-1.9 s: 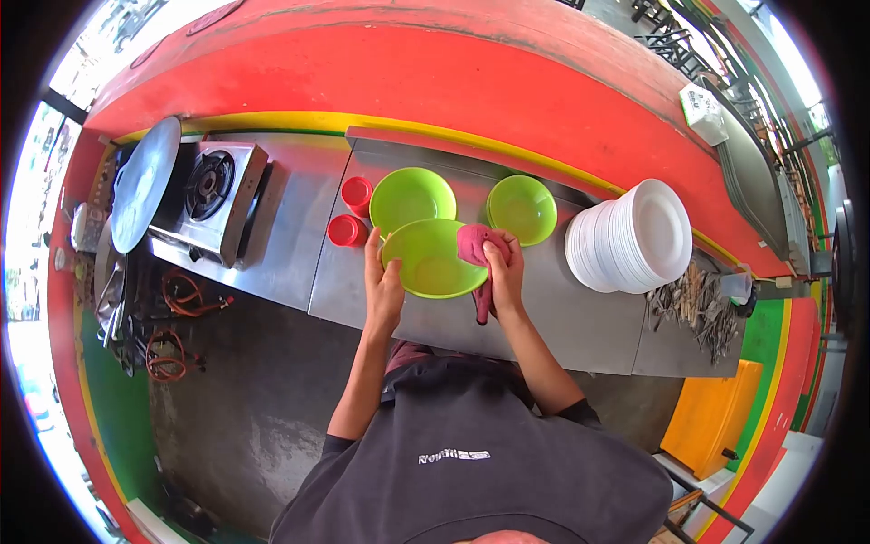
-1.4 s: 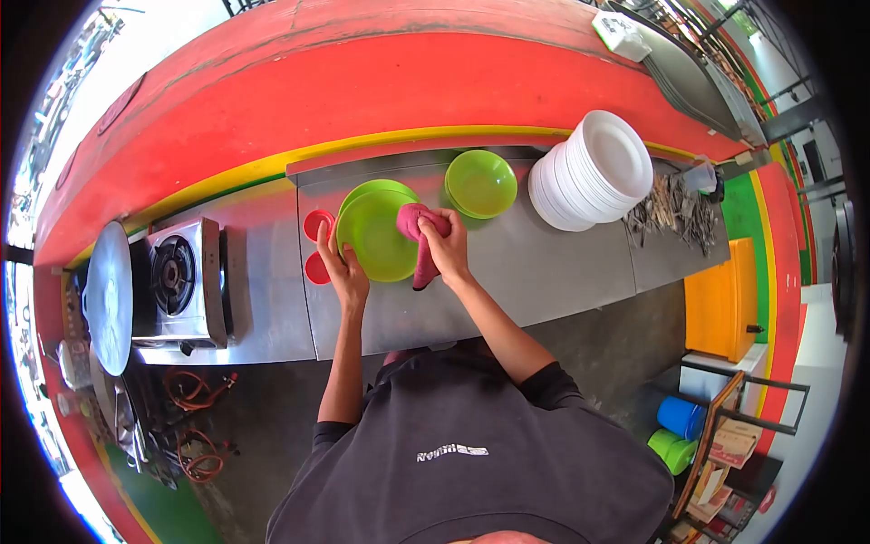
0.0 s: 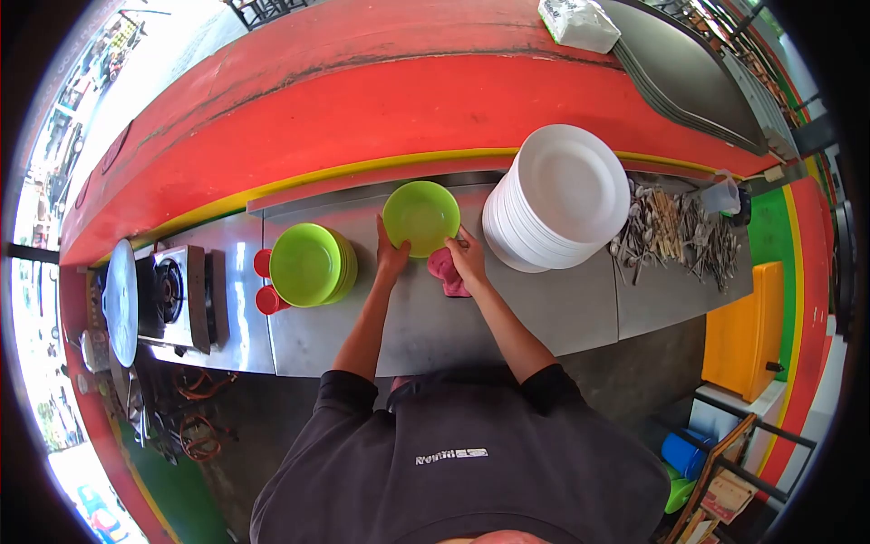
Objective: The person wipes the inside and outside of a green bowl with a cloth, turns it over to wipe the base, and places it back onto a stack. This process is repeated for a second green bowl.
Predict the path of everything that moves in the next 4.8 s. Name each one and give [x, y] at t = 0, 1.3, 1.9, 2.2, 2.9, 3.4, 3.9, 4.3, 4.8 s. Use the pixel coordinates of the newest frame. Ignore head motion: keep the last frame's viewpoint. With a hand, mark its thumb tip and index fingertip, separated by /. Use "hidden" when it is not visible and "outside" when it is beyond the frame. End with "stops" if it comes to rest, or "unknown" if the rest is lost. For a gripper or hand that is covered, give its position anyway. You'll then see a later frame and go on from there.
green plastic bowl: [421, 218] [348, 350] [339, 383] [341, 386] [313, 404] [298, 419] [277, 416] [300, 415] [332, 419]
pink cloth: [447, 269] [362, 334] [357, 375] [337, 389] [333, 390] [312, 403] [299, 428] [301, 434] [339, 436]
left hand: [410, 239]/[377, 213] [312, 332]/[329, 319] [306, 362]/[319, 344] [305, 368]/[319, 347] [284, 380]/[290, 357] [269, 397]/[278, 372] [241, 398]/[263, 380] [262, 398]/[285, 379] [279, 402]/[304, 384]
right hand: [446, 239]/[455, 222] [369, 356]/[357, 332] [365, 385]/[348, 361] [343, 393]/[321, 368] [338, 395]/[324, 371] [312, 398]/[296, 390] [324, 450]/[289, 431] [312, 451]/[284, 433] [366, 445]/[320, 430]

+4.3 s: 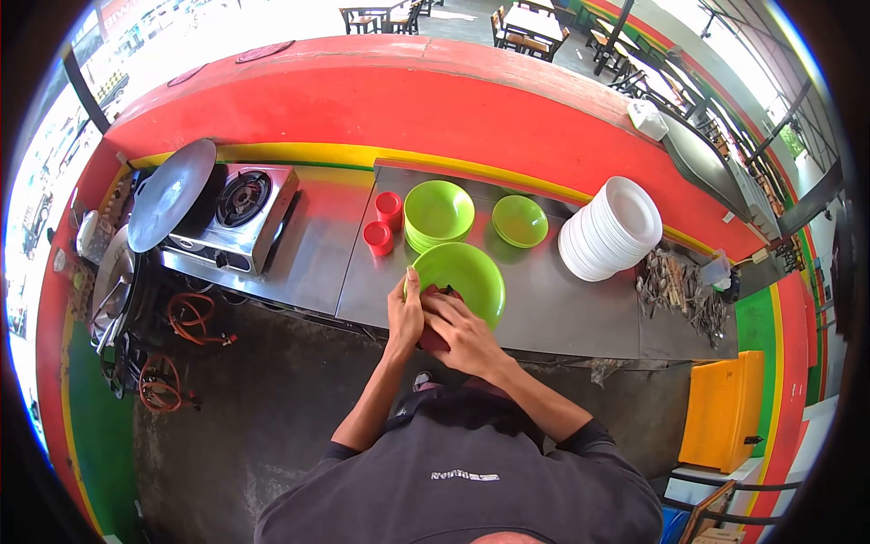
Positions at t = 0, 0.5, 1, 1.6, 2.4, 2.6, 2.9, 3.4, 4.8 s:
green plastic bowl: [455, 288] [503, 279] [589, 292] [597, 295] [601, 310] [597, 311] [592, 312] [573, 304] [470, 285]
pink cloth: [436, 317] [490, 314] [580, 320] [598, 330] [595, 342] [593, 345] [586, 350] [566, 340] [465, 330]
left hand: [409, 269]/[427, 269] [455, 259]/[471, 260] [569, 273]/[571, 269] [586, 308]/[582, 293] [597, 319]/[586, 303] [583, 315]/[580, 304] [586, 322]/[576, 307] [571, 312]/[555, 292] [459, 285]/[451, 272]
right hand: [430, 348]/[420, 310] [501, 338]/[485, 296] [588, 333]/[585, 309] [595, 344]/[602, 319] [589, 355]/[596, 330] [592, 360]/[599, 334] [580, 360]/[587, 334] [555, 351]/[566, 320] [460, 342]/[460, 310]

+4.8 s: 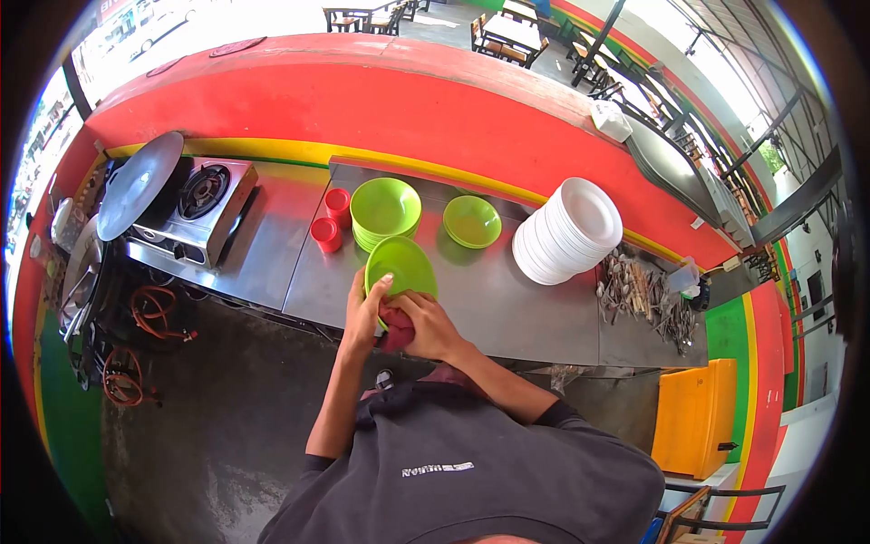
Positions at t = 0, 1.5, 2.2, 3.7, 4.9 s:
green plastic bowl: [401, 279] [425, 327] [391, 297] [406, 284] [408, 293]
pink cloth: [396, 325] [431, 284] [421, 291] [437, 251] [424, 247]
left hand: [386, 277]/[382, 265] [388, 285]/[407, 307] [339, 270]/[368, 277] [353, 258]/[386, 264] [356, 264]/[386, 268]
right hand: [391, 338]/[389, 304] [429, 295]/[430, 270] [410, 326]/[415, 288] [424, 290]/[429, 250] [434, 256]/[418, 238]

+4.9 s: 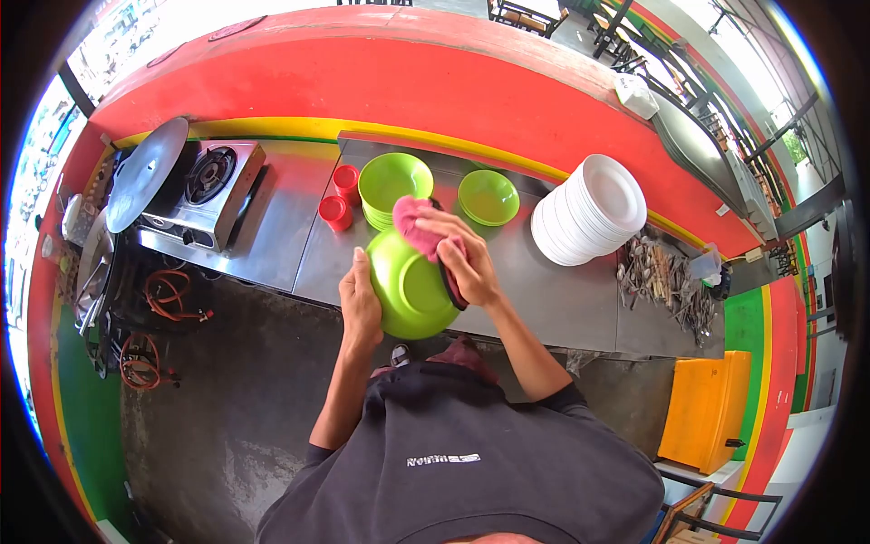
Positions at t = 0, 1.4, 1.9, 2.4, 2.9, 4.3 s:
green plastic bowl: [413, 282] [423, 236] [424, 226] [391, 188] stops
green plastic bowl: [488, 197] [488, 197] [488, 197] [488, 197] [488, 197] [506, 202]
pink cloth: [428, 235] [470, 245] [476, 209] [435, 194] [437, 203] [532, 240]
left hand: [357, 253]/[390, 255] [378, 222]/[390, 256] [383, 208]/[378, 195] [359, 183]/[356, 162] [363, 179]/[357, 162] [489, 201]/[484, 186]
right hand: [438, 245]/[422, 225] [483, 239]/[467, 227] [468, 201]/[470, 190] [422, 186]/[441, 181] [427, 195]/[443, 192] [530, 225]/[525, 219]

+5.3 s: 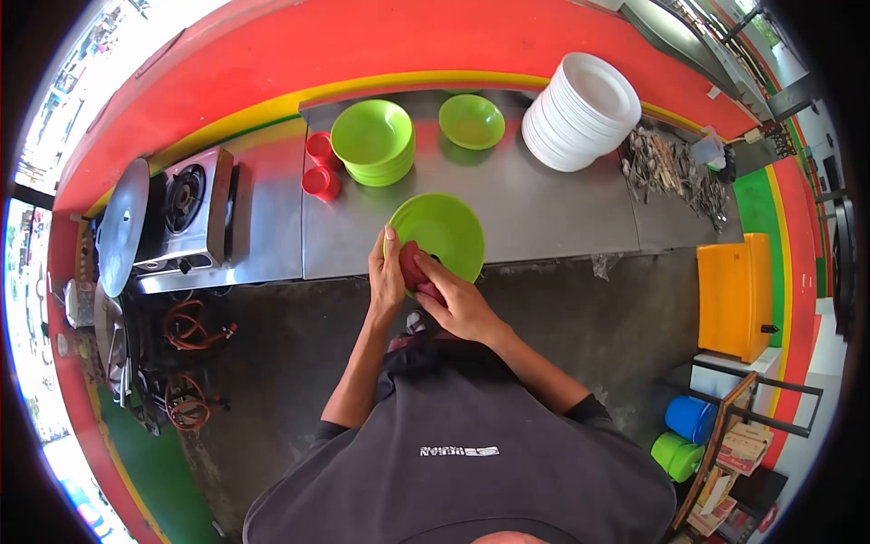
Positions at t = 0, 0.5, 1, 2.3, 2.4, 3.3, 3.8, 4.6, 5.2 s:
green plastic bowl: [435, 242] [426, 270] [418, 268] [419, 273] [416, 271] [420, 271] [406, 275] [403, 287] [377, 298]
pink cloth: [419, 271] [415, 293] [420, 291] [430, 284] [421, 286] [411, 325] [417, 319] [395, 337] [398, 330]
left hand: [388, 227]/[408, 223] [384, 257]/[397, 244] [379, 258]/[386, 239] [366, 257]/[395, 245] [363, 256]/[388, 238] [389, 278]/[386, 250] [371, 287]/[373, 250] [376, 303]/[379, 270] [338, 312]/[344, 268]
right hand: [421, 298]/[419, 256] [430, 309]/[417, 279] [433, 305]/[419, 278] [458, 300]/[433, 270] [448, 306]/[423, 270] [414, 349]/[399, 302] [430, 333]/[416, 309] [407, 354]/[387, 324] [416, 341]/[395, 316]

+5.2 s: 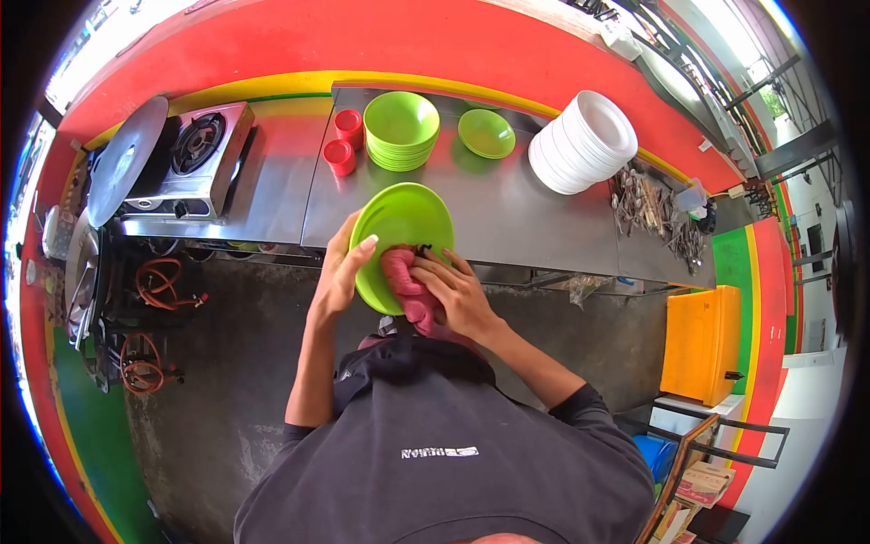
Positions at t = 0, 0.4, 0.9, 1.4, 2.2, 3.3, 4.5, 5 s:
green plastic bowl: [401, 246] [409, 235] [437, 258] [440, 293] [414, 259] [409, 259] [403, 240] [424, 265]
pink cloth: [411, 286] [400, 288] [506, 285] [452, 261] [441, 248] [447, 251] [427, 271] [477, 271]
left hand: [372, 240]/[380, 208] [390, 248]/[386, 214] [369, 224]/[392, 220] [417, 232]/[410, 273] [361, 216]/[395, 234] [361, 217]/[392, 233] [348, 232]/[376, 226] [369, 242]/[400, 247]
right hand: [425, 301]/[413, 269] [405, 309]/[396, 264] [480, 281]/[478, 256] [441, 271]/[449, 245] [429, 275]/[434, 226] [428, 269]/[445, 219] [409, 308]/[421, 250] [453, 274]/[481, 235]

